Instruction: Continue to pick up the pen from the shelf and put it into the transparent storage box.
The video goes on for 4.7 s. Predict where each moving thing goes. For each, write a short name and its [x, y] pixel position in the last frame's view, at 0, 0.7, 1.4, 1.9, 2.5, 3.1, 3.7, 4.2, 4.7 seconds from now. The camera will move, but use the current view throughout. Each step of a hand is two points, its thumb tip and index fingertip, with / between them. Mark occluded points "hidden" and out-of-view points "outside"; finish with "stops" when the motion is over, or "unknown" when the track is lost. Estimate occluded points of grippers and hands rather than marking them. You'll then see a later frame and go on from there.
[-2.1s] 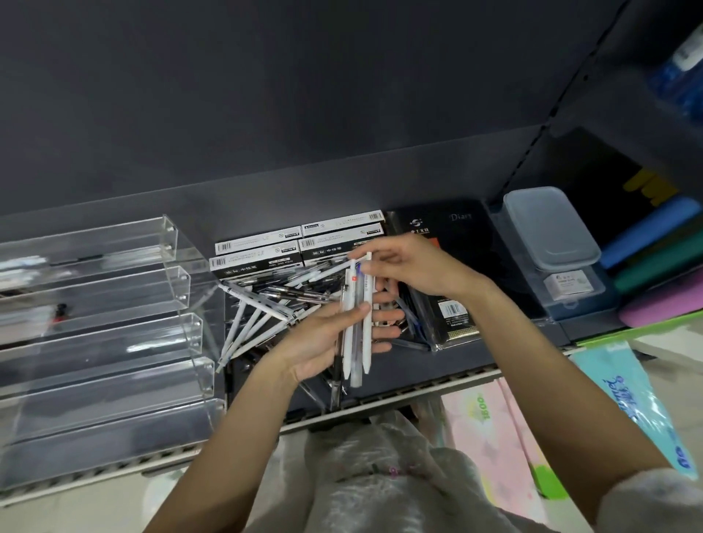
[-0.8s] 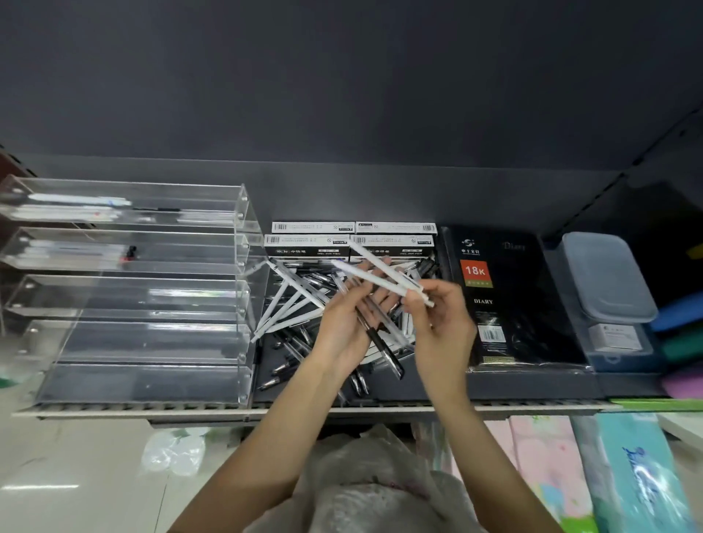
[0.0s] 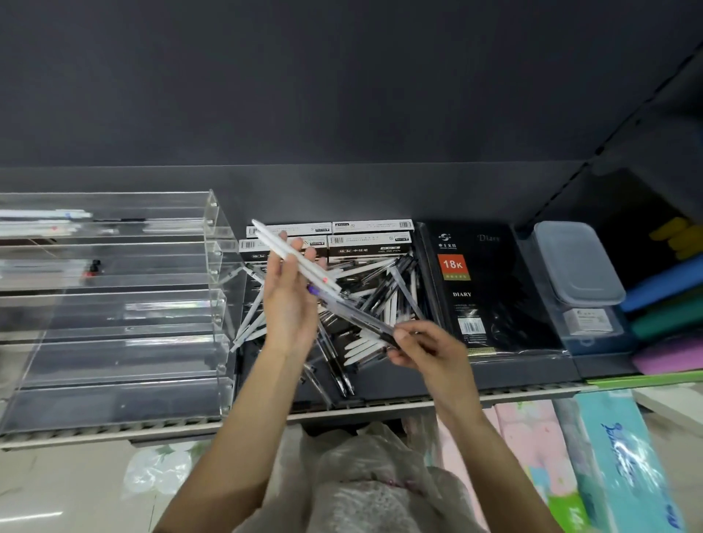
black-capped clear pen: [354, 315] [385, 306] [394, 341] [211, 366] outside [133, 204] [73, 212] stops
frosted pen with blue end: [349, 313] [365, 343] [391, 352] [224, 374] outside [20, 303] [50, 277] [0, 281] [25, 252]
white retractable pen: [294, 253] [377, 299] [381, 351] [216, 380] outside outside [30, 284] outside outside
white retractable pen: [297, 262] [361, 303] [380, 363] [210, 399] outside outside outside outside outside
left hand: [299, 255]/[298, 232] [370, 308]/[383, 298] [390, 337]/[400, 321] [223, 360]/[234, 338] outside [8, 299]/[30, 295] [31, 271]/[64, 268] outside/[19, 268] outside
right hand: [396, 335]/[395, 328] [376, 286]/[382, 276] [369, 306]/[365, 264] [262, 359]/[260, 370] [16, 365]/[22, 368] [171, 196]/[177, 193] [97, 223]/[104, 219] [41, 288]/[36, 279] [79, 262]/[63, 256]

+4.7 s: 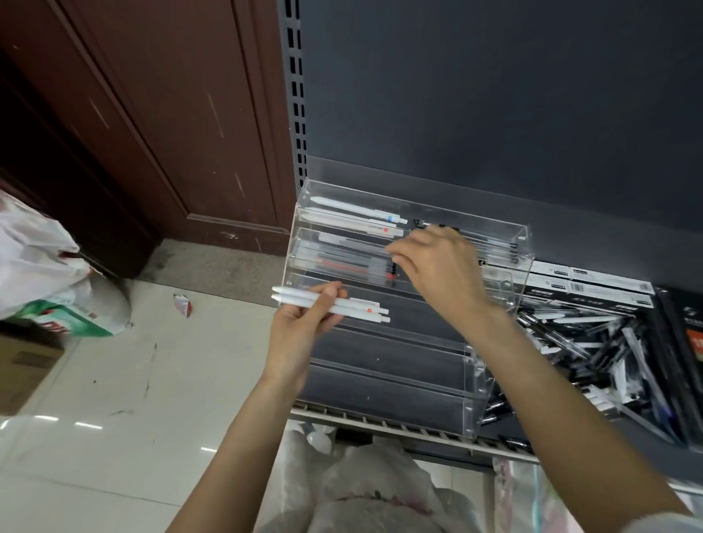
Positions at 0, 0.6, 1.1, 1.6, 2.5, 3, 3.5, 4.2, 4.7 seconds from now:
frosted pen with blue end: [354, 245] [325, 247] [355, 251] stops
white retractable pen: [330, 299] [320, 305] [352, 283] [349, 210] [360, 209] stops
white retractable pen: [330, 309] [321, 314] [349, 306] [323, 301] [394, 197] [362, 204] stops
left hand: [332, 288]/[341, 282] [319, 291]/[330, 287] [351, 287]/[358, 278] [320, 281]/[322, 276] [338, 196]/[337, 183] [349, 220]/[343, 208] [457, 298]/[457, 300] [522, 371]/[504, 326] [529, 354]/[521, 327]
right hand: [400, 266]/[393, 259] [376, 259]/[345, 249] [385, 291]/[381, 280] [379, 207]/[372, 207] [428, 207]/[426, 205] [399, 231]/[391, 225] [538, 354]/[529, 337] [550, 440]/[556, 383] [562, 406]/[564, 359]

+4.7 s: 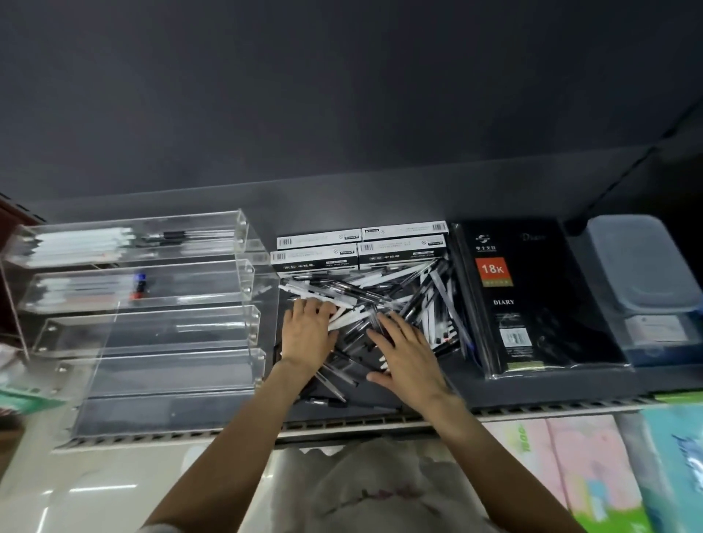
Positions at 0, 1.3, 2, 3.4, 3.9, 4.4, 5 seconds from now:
white retractable pen: hidden [326, 280] [346, 312] [320, 311] [311, 286] [307, 304] [176, 394]
white retractable pen: hidden [342, 274] [355, 296] [327, 306] [309, 297] [305, 317] [169, 409]
slim white pen: hidden hidden [371, 306] [353, 352] [305, 314] [299, 325] [164, 420]
black-capped clear pen: hidden [338, 253] [363, 312] [343, 343] [298, 320] [294, 331] [153, 429]
left hand: [337, 326]/[331, 301] [342, 268]/[352, 277] [366, 293]/[383, 282] [351, 342]/[365, 340] [295, 305]/[298, 293] [315, 328]/[308, 312] [166, 402]/[157, 450]
right hand: [364, 370]/[368, 322] [395, 284]/[393, 264] [364, 255]/[354, 236] [312, 286]/[304, 279] [340, 305]/[343, 297] [343, 329]/[337, 327] [212, 401]/[206, 396]

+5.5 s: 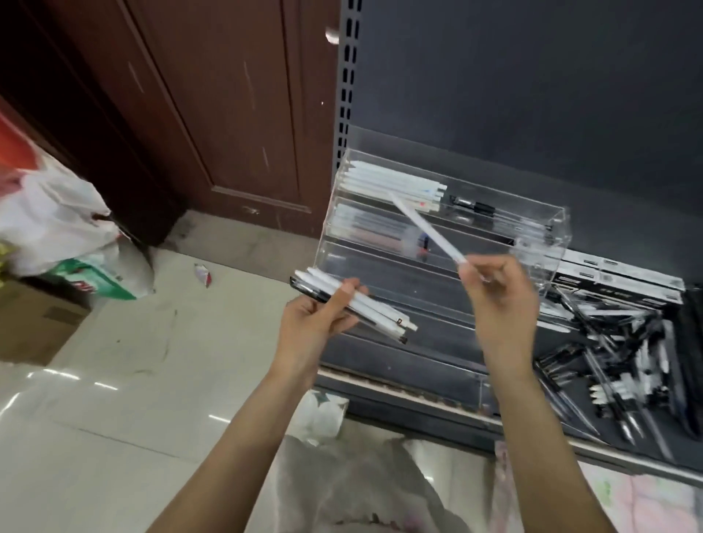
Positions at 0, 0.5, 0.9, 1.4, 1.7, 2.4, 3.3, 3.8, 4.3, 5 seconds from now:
white retractable pen: [431, 232] [397, 178] [392, 179] [392, 179] [392, 179] [392, 179] [392, 179] [392, 179] [392, 179] hidden
white retractable pen: [361, 298] [348, 270] [369, 249] [377, 225] [400, 169] [391, 173] stops
slim white pen: [351, 304] [336, 272] [359, 251] [372, 233] [366, 237] [375, 243] [355, 280] [387, 290] stops
black-capped clear pen: [347, 311] [337, 284] [356, 262] [372, 247] [364, 249] [372, 255] [332, 324] [365, 306] [526, 229] [492, 214]
left hand: [349, 287]/[361, 286] [334, 256]/[346, 253] [358, 233]/[366, 230] [372, 218]/[382, 209] [361, 223]/[373, 213] [371, 226]/[380, 219] [333, 296]/[338, 292] [367, 286]/[372, 287] [430, 246]/[431, 227] [463, 211]/[460, 193]
right hand: [461, 265]/[465, 264] [431, 183]/[431, 180] [423, 181]/[427, 172] [409, 233]/[404, 224] [429, 175]/[428, 169] [407, 225]/[404, 217] [386, 276]/[377, 275] [395, 320]/[387, 303] [567, 240]/[563, 239] [528, 207]/[516, 206]

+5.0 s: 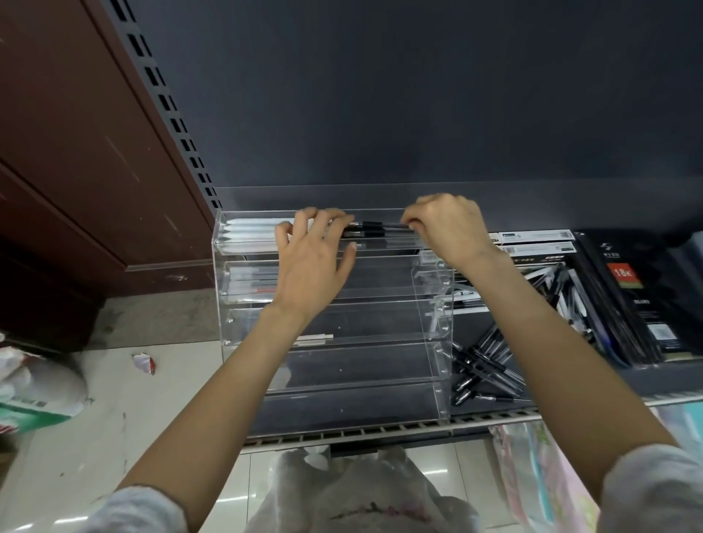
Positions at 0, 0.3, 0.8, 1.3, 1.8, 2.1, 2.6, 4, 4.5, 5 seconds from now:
black-capped clear pen: hidden hidden hidden hidden hidden hidden hidden hidden [558, 256] [574, 280]
bunch of black-capped clear pens: hidden hidden hidden hidden hidden hidden hidden [479, 313] [528, 301] [553, 325]
left hand: [351, 240]/[346, 222] [356, 239]/[349, 228] [512, 406]/[525, 381] [480, 397]/[473, 348] [477, 383]/[466, 355] [492, 357]/[482, 317] [497, 323]/[480, 301] [487, 317]/[476, 308] [550, 282]/[555, 277] [571, 302]/[578, 293]
right hand: [412, 216]/[402, 217] [426, 224]/[404, 222] [551, 414]/[544, 393] [519, 389]/[519, 354] [514, 362]/[519, 341] [522, 362]/[525, 341] [523, 364]/[522, 339] [530, 368]/[527, 338] [543, 351]/[541, 328] [571, 244]/[564, 222]

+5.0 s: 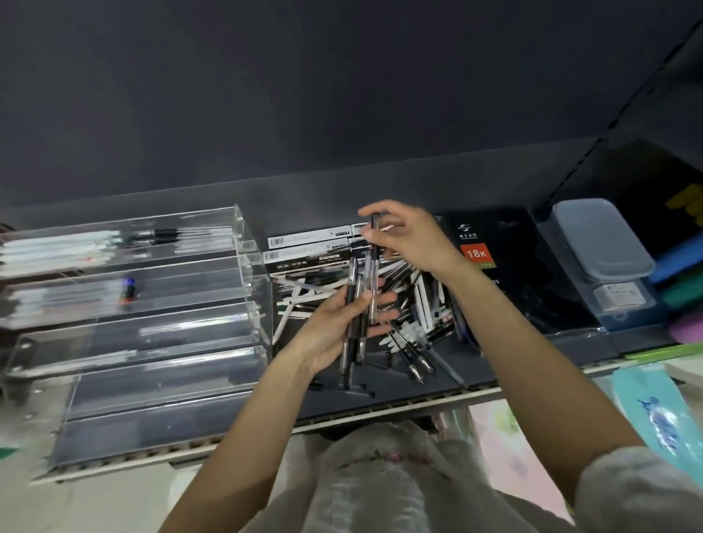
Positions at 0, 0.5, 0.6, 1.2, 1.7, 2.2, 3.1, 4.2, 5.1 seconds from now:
black-capped clear pen: [373, 269] [366, 302] [361, 303] [355, 325] [347, 210] [343, 284] [246, 363] [160, 234] [158, 231]
bunch of black-capped clear pens: [355, 319] [346, 324] [345, 324] [341, 336] [321, 330] [332, 308] [245, 388] [96, 350] [112, 320]
left hand: [370, 292]/[384, 282] [355, 292]/[368, 282] [354, 295]/[367, 285] [362, 323]/[379, 315] [328, 317]/[336, 315] [339, 293]/[346, 278] [250, 369]/[262, 362] [87, 338]/[102, 327] [106, 307]/[117, 300]
right hand: [361, 232]/[358, 209] [346, 267]/[337, 253] [343, 271]/[336, 257] [331, 296]/[332, 291] [389, 190]/[386, 184] [384, 308]/[383, 302] [305, 361]/[305, 363] [195, 228]/[183, 222] [183, 218]/[183, 211]

